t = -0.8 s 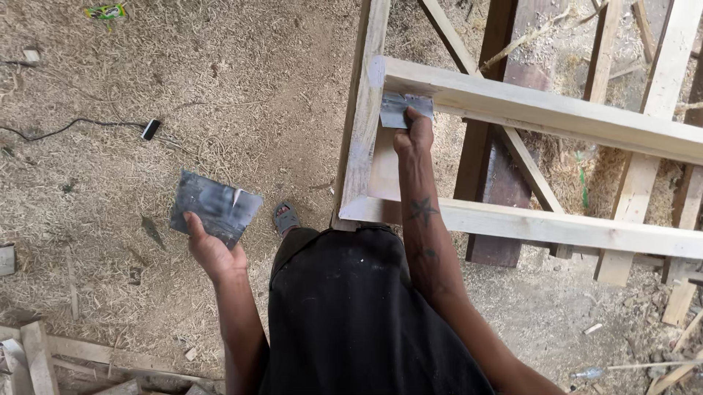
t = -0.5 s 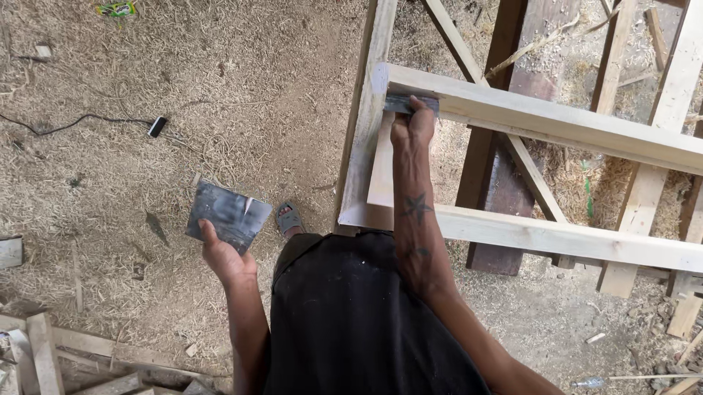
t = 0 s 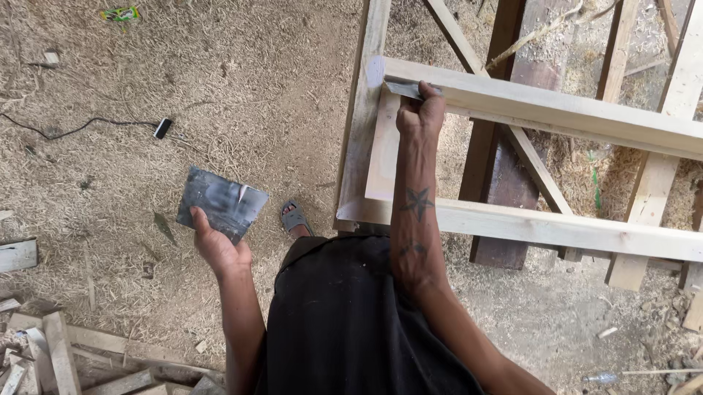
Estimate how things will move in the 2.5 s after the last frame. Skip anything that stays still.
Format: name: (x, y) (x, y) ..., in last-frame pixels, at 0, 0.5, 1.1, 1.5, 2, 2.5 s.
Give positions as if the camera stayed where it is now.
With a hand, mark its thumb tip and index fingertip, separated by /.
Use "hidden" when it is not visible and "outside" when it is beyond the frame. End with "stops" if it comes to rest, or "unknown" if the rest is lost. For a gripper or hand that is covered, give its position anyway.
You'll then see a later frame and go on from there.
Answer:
large dark metal putty plate: (222, 204) (238, 202) (242, 212) (244, 202) (246, 207) (250, 194)
small metal scraper blade: (411, 90) (435, 124) (398, 96) (388, 95) (436, 104) (402, 115)
left hand: (193, 210)/(201, 200) (211, 210)/(221, 197) (217, 217)/(224, 208) (218, 208)/(223, 198) (221, 212)/(226, 204) (223, 198)/(232, 188)
right hand: (425, 81)/(428, 76) (452, 126)/(448, 115) (411, 97)/(401, 93) (404, 95)/(398, 91) (445, 104)/(432, 93) (418, 114)/(411, 111)

